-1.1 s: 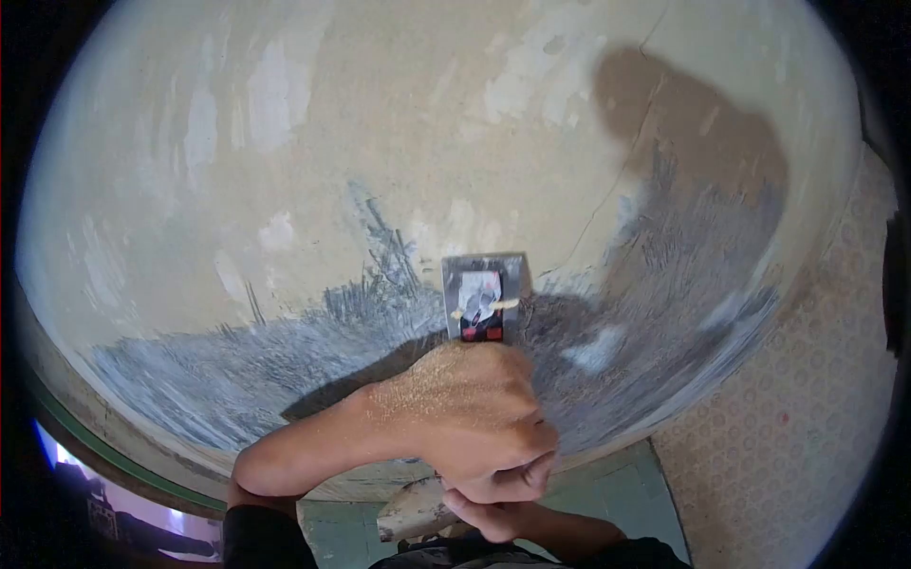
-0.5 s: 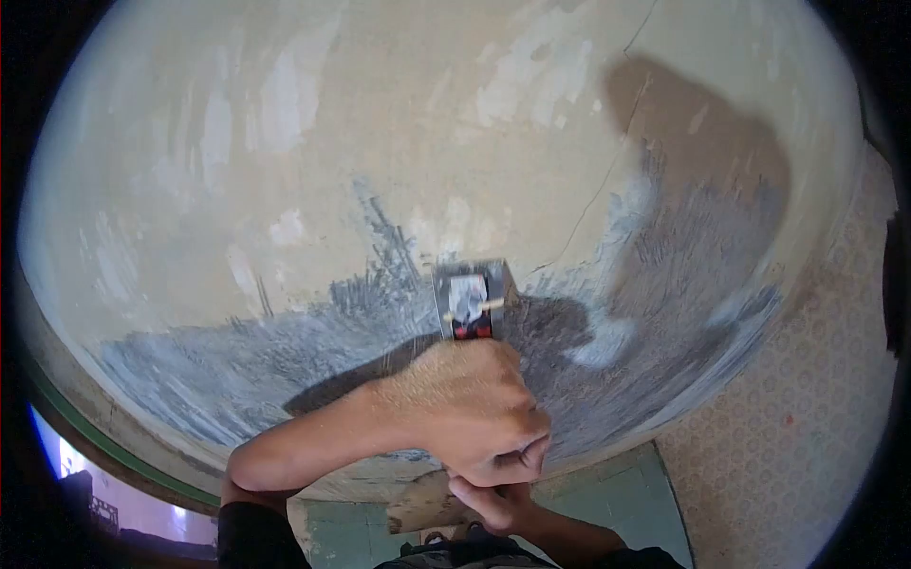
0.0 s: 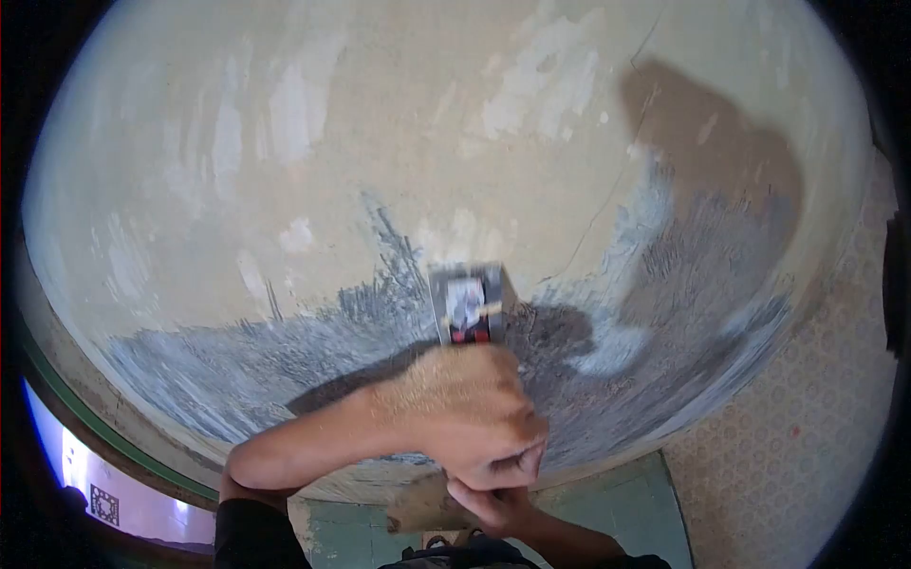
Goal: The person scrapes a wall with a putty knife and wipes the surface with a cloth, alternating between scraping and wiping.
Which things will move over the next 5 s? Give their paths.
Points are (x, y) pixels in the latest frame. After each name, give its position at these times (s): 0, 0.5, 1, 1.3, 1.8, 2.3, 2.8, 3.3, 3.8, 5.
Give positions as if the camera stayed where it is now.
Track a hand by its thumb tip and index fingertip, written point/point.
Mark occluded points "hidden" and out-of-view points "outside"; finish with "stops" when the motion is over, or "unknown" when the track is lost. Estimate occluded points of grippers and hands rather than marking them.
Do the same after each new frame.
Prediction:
putty knife with green and black handle: (468, 323) (477, 309) (507, 317) (512, 312) (520, 327) (524, 340) (510, 314) (499, 301) (501, 388) (525, 478)
beige cloth: (426, 506) (410, 509) (428, 503) (435, 491) (455, 500) (467, 514) (462, 495) (460, 499) (488, 514) (534, 523)
left hand: (520, 450)/(495, 433) (519, 464)/(511, 441) (536, 461)/(517, 445) (543, 451)/(523, 427) (556, 454)/(537, 435) (560, 464)/(543, 445) (562, 447)/(542, 429) (556, 443)/(538, 422) (547, 469)/(532, 458) (508, 495)/(515, 491)
right hand: (446, 488)/(443, 461) (438, 495)/(436, 467) (449, 493)/(452, 459) (457, 483)/(459, 449) (471, 486)/(478, 454) (476, 503)/(479, 470) (481, 486)/(481, 456) (483, 478)/(481, 449) (501, 503)/(496, 492) (545, 515)/(542, 509)

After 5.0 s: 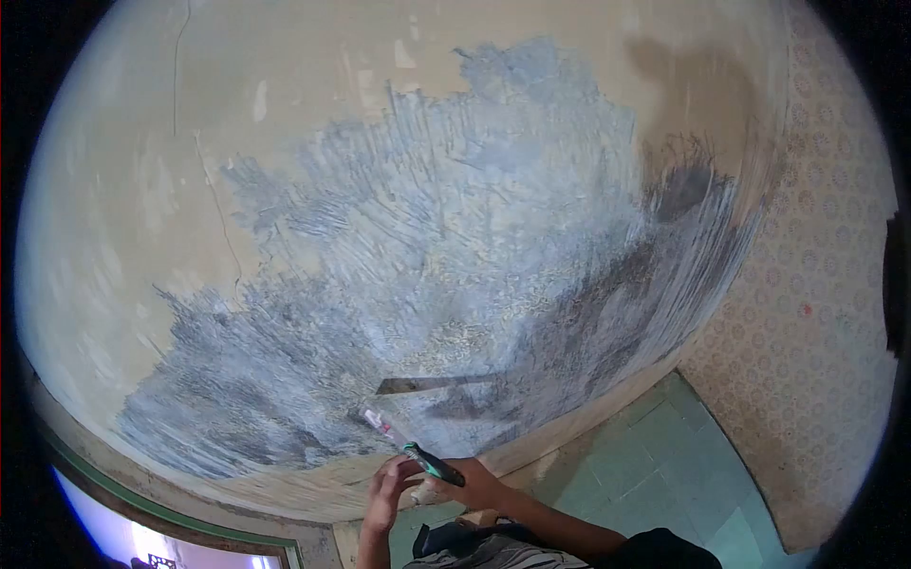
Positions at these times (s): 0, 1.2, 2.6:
putty knife with green and black handle: (410, 448) (325, 479) (314, 483)
beige cloth: (426, 492) (600, 116) (451, 178)
left hand: (389, 465)/(408, 462) (338, 486)/(345, 492) (330, 495)/(334, 500)
right hand: (430, 483)/(438, 478) (587, 149)/(596, 122) (436, 244)/(425, 203)

